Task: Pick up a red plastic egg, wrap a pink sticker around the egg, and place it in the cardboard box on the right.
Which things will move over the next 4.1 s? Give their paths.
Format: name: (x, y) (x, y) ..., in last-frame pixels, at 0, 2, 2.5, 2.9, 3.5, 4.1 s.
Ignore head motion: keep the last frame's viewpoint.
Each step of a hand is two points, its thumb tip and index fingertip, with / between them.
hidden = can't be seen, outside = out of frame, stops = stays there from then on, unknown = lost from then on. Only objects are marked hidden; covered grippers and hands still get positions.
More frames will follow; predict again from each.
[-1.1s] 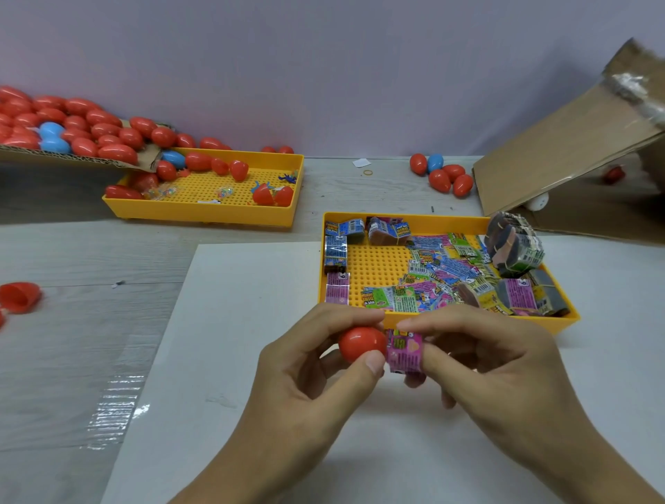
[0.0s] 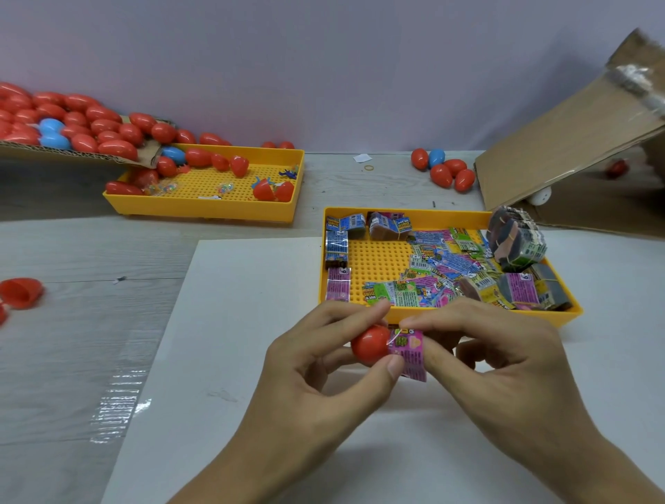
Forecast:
red plastic egg: (372, 344) (388, 354) (392, 355) (399, 359) (397, 343) (409, 315)
pink sticker sleeve: (408, 353) (416, 362) (420, 364) (420, 366) (405, 345) (409, 314)
right hand: (408, 338)/(396, 331) (396, 364)/(389, 353) (409, 349)/(376, 353) (409, 342)/(384, 354) (407, 314)/(382, 339) (422, 332)/(412, 281)

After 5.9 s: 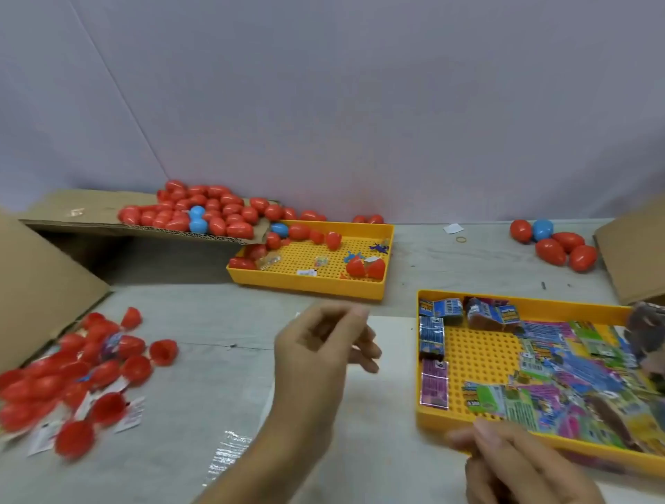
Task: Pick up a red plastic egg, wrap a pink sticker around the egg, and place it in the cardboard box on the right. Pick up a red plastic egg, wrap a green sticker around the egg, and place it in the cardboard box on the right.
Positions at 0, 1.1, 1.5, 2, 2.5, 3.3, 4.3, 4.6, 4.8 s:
red plastic egg: (274, 212) (394, 329) (498, 430) (511, 453) (518, 469) (529, 456) (443, 402) (448, 411) (447, 414)
green sticker sleeve: (501, 403) (501, 403) (501, 403) (501, 403) (501, 403) (501, 403) (508, 393) (518, 407) (501, 413)

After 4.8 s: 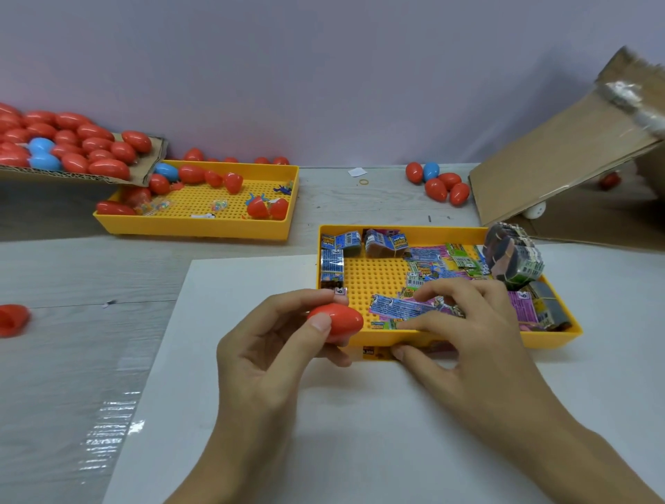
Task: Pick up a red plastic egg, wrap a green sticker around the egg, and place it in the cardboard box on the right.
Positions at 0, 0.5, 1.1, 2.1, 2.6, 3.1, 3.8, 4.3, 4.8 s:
red plastic egg: (336, 321) (344, 339) (346, 364) (354, 384) (368, 347) (378, 349) (377, 351) (375, 361) (375, 368)
green sticker sleeve: (391, 324) (442, 322) (417, 351) (394, 370) (413, 353) (418, 363) (416, 366) (413, 377) (416, 376)
left hand: (321, 321)/(336, 297) (341, 333)/(364, 322) (396, 368)/(396, 366) (376, 355)/(383, 366) (403, 366)/(387, 325) (396, 366)/(400, 317) (397, 371)/(397, 321) (400, 381)/(401, 339) (398, 383)/(401, 335)
right hand: (394, 350)/(402, 335) (434, 333)/(421, 325) (398, 373)/(403, 367) (406, 364)/(389, 351) (409, 348)/(399, 320) (430, 345)/(406, 320) (419, 350)/(413, 339) (420, 364)/(411, 359) (420, 361)/(397, 345)

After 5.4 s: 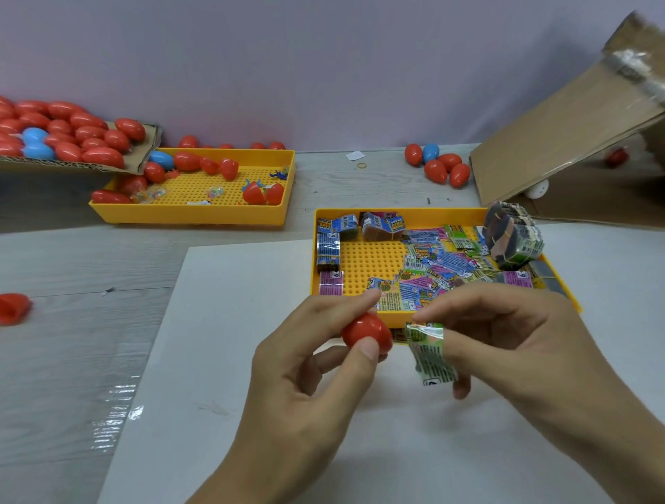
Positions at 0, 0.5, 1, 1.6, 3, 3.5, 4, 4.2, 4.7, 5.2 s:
red plastic egg: (368, 335) (375, 337) (377, 340) (371, 337) (379, 356) (381, 357) (383, 359) (372, 347) (390, 352) (393, 349)
green sticker sleeve: (431, 353) (415, 353) (417, 359) (409, 355) (412, 357) (421, 360) (420, 358) (409, 356) (420, 363) (420, 358)
left hand: (372, 343)/(387, 288) (385, 351)/(393, 292) (397, 354)/(395, 293) (385, 353)/(385, 291) (392, 358)/(386, 305) unknown
right hand: (423, 347)/(410, 327) (410, 344)/(405, 334) (410, 353)/(402, 340) (410, 349)/(393, 334) (415, 356)/(398, 336) (426, 356)/(409, 345) (409, 357)/(410, 339) (419, 358)/(400, 352) (420, 345)/(386, 350) (399, 346)/(381, 351)

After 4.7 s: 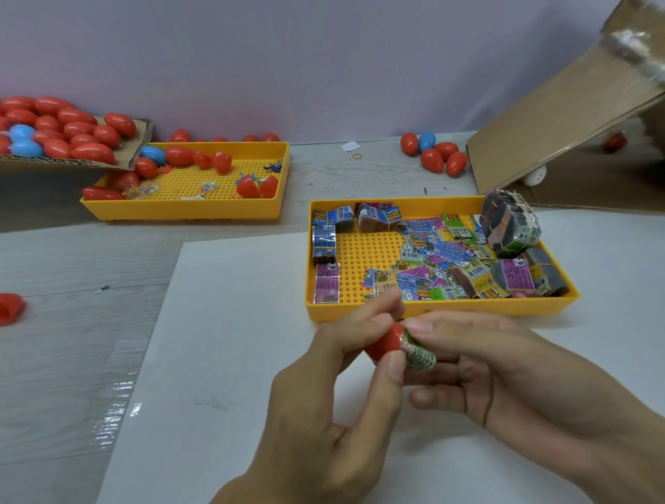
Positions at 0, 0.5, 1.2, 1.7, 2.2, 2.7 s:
red plastic egg: (386, 342) (389, 339) (392, 330) (400, 335) (399, 337) (396, 330)
green sticker sleeve: (417, 352) (416, 347) (413, 338) (421, 344) (420, 346) (412, 334)
left hand: (382, 324)/(394, 290) (402, 362)/(394, 318) (398, 353)/(385, 291) (404, 359)/(396, 288) (403, 361)/(390, 288) (397, 353)/(388, 295)
right hand: (415, 335)/(382, 341) (395, 336)/(377, 342) (410, 314)/(375, 321) (414, 318)/(380, 320) (413, 324)/(380, 337) (412, 307)/(375, 323)

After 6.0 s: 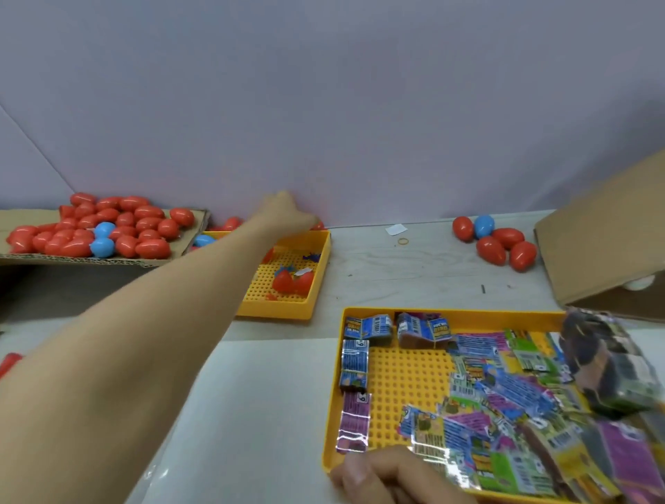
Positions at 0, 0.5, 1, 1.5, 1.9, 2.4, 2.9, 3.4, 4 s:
red plastic egg: (317, 224) (318, 202) outside outside outside outside outside outside outside
left hand: (316, 217)/(302, 221) (324, 200)/(308, 197) outside/(412, 477) outside/(431, 498) (382, 476)/outside (381, 496)/(421, 503) outside/(414, 451) (386, 487)/(417, 490) outside/(406, 464)
right hand: (316, 439)/outside (346, 474)/(336, 476) (485, 440)/outside (443, 491)/outside (456, 502)/outside outside/(423, 477) outside/(432, 460) outside outside/(420, 486)

